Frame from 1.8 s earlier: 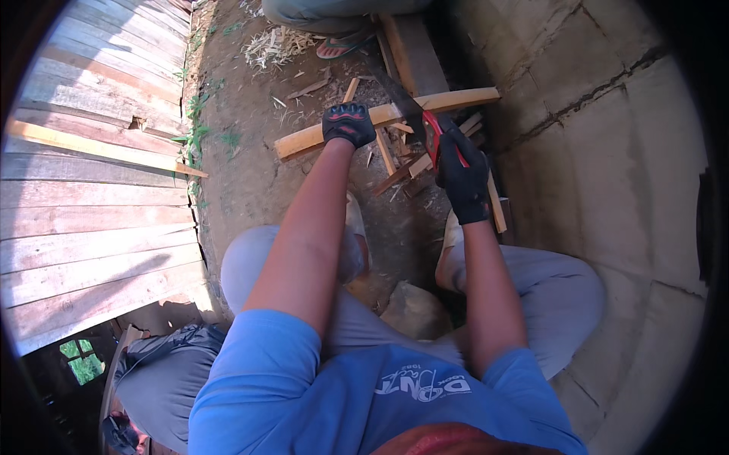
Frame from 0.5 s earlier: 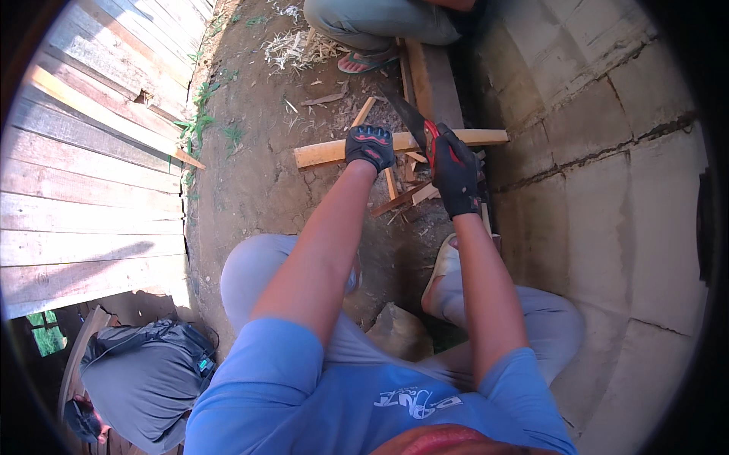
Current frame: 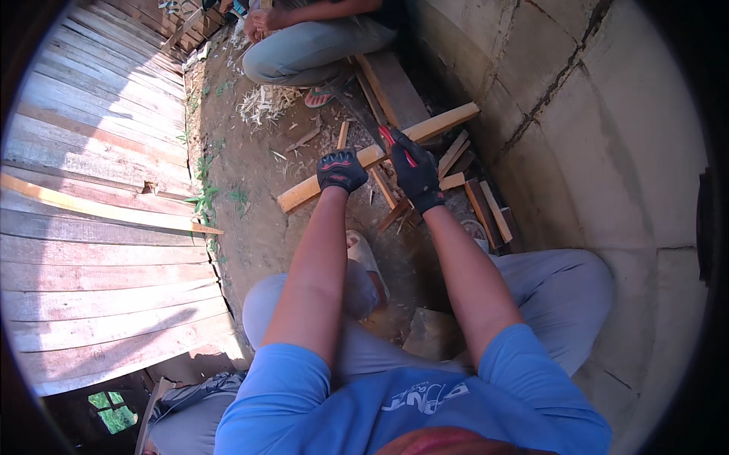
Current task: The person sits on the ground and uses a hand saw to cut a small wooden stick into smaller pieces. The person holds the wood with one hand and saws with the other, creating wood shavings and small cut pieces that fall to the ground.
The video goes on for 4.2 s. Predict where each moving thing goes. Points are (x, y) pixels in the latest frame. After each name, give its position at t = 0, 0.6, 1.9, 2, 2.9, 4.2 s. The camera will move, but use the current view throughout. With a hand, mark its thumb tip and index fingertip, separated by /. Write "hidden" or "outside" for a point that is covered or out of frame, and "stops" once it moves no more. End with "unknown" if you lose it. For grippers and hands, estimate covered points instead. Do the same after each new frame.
red-handled hand saw: (378, 134) (411, 173) (401, 164) (425, 190) (370, 133) (387, 141)
right hand: (395, 146)/(394, 134) (437, 193)/(434, 175) (435, 191)/(432, 174) (460, 220)/(455, 204) (385, 124)/(384, 116) (407, 129)/(408, 121)

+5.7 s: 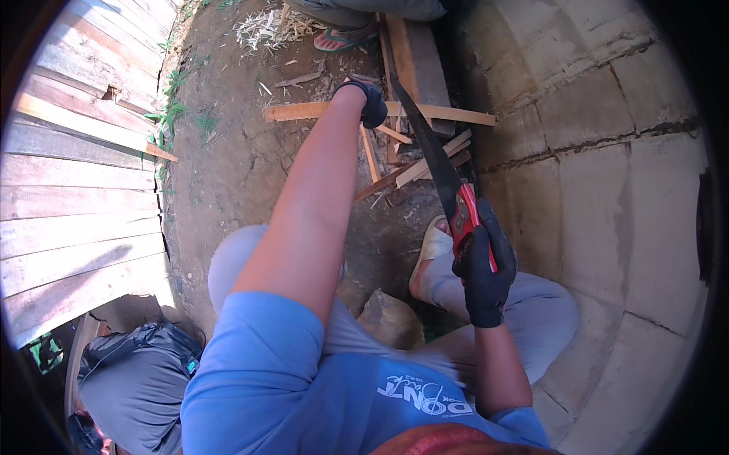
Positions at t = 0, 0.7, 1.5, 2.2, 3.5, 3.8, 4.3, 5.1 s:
red-handled hand saw: (445, 176) (465, 154) (441, 151) (410, 106) stops
left hand: (365, 120)/(363, 114) (370, 114)/(369, 110) (376, 116)/(372, 109) (383, 116)/(377, 104) (386, 114)/(381, 105) (386, 118)/(381, 107) (388, 115)/(383, 105) (365, 117)/(363, 112)
right hand: (479, 230)/(479, 206) (505, 182)/(503, 165) (473, 180)/(473, 161) (431, 127)/(432, 112) (430, 117)/(432, 103) (431, 129)/(434, 112) (433, 130)/(437, 112) (436, 114)/(435, 102)

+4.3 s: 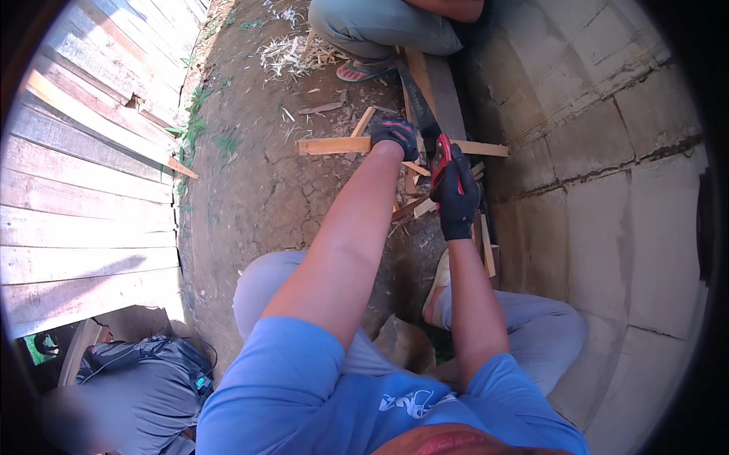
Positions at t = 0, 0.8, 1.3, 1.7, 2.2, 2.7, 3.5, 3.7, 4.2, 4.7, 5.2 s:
red-handled hand saw: (432, 131) (431, 136) (432, 137) (434, 137) (442, 170) (469, 224) (432, 140) (435, 140) (427, 138) (442, 144) (432, 145)
left hand: (406, 147)/(401, 137) (385, 149)/(383, 144) (386, 148)/(382, 147) (387, 148)/(383, 147) (386, 145)/(383, 144) (392, 148)/(390, 141) (392, 147)/(390, 147) (394, 146)/(390, 146) (393, 147)/(389, 146) (391, 146)/(387, 146) (388, 145)/(384, 146)
right hand: (451, 163)/(454, 147) (455, 149)/(453, 137) (450, 159)/(452, 144) (463, 143)/(459, 132) (464, 200)/(465, 181) (499, 268)/(499, 246) (461, 149)/(459, 138) (461, 156)/(461, 144) (451, 156)/(455, 141) (477, 151)/(468, 149) (464, 155)/(459, 149)

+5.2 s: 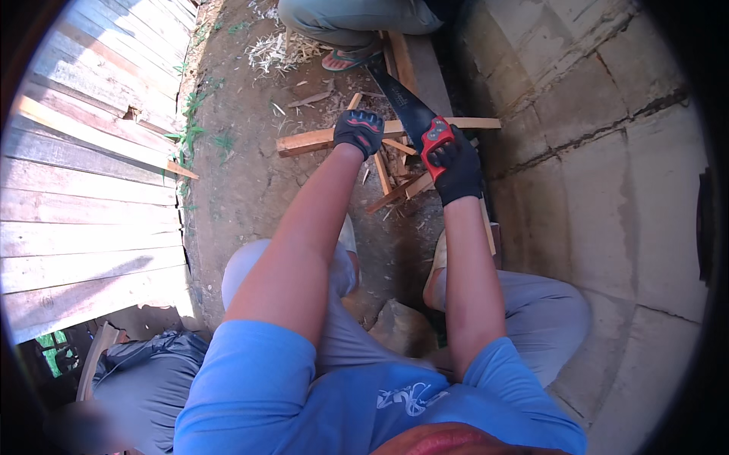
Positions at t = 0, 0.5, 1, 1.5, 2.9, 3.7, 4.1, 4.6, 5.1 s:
red-handled hand saw: (419, 123) (419, 114) (418, 118) (424, 134) (490, 149) (458, 152) (431, 176) (469, 133) (445, 145)
long pale wooden stick: (391, 127) (390, 128) (393, 128) (391, 126) (406, 125) (401, 125) (406, 124) (404, 124) (396, 127)
left hand: (376, 128)/(373, 129) (375, 130)/(371, 127) (377, 128)/(373, 129) (375, 130)/(370, 127) (373, 133)/(358, 121) (344, 150)/(326, 141) (343, 150)/(325, 137) (342, 150)/(326, 133) (359, 148)/(344, 131)
right hand: (452, 131)/(448, 125) (453, 125)/(443, 129) (445, 130)/(443, 120) (457, 145)/(450, 143) (508, 164)/(509, 141) (479, 172)/(479, 149) (425, 216)/(420, 191) (489, 144)/(486, 125) (474, 160)/(473, 144)

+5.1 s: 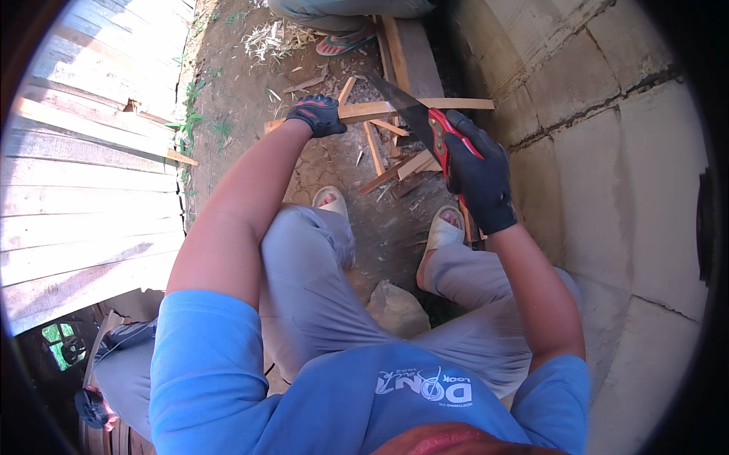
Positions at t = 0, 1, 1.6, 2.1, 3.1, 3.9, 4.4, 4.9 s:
red-handled hand saw: (421, 122) (443, 175) (416, 131) (394, 105) (390, 90) (405, 113) (418, 115) (431, 176)
right hand: (452, 136)/(452, 121) (476, 216)/(478, 192) (443, 155)/(446, 139) (419, 120)/(424, 108) (410, 94)/(415, 84) (427, 125)/(427, 114) (458, 122)/(446, 119) (452, 211)/(454, 188)

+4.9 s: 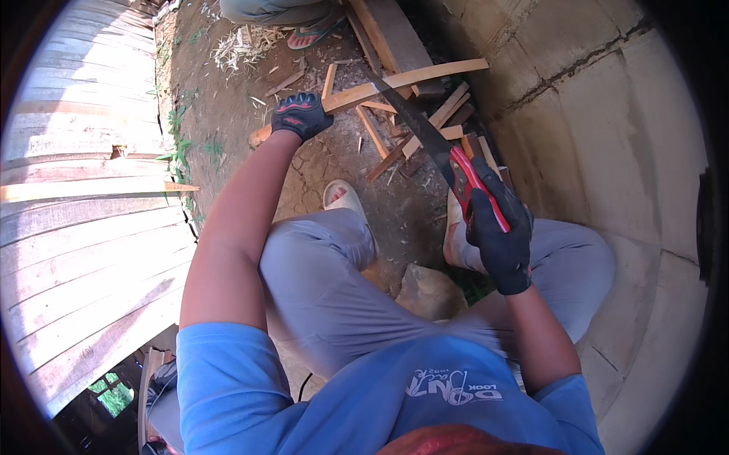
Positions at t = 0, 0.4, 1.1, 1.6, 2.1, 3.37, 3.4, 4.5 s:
red-handled hand saw: (444, 157) (384, 78) (392, 92) (471, 183) (380, 77) (380, 68) (381, 67) (404, 95)
left hand: (331, 113)/(314, 105) (335, 116)/(319, 106) (341, 123)/(326, 108) (338, 123)/(323, 110) (338, 121)/(322, 110) (337, 116)/(318, 107) (338, 114)/(321, 103) (339, 105)/(332, 91)
right hand: (474, 191)/(471, 165) (406, 91)/(408, 76) (423, 107)/(423, 90) (510, 222)/(511, 191) (404, 89)/(404, 73) (393, 64)/(397, 55) (393, 63)/(397, 55) (446, 116)/(444, 97)

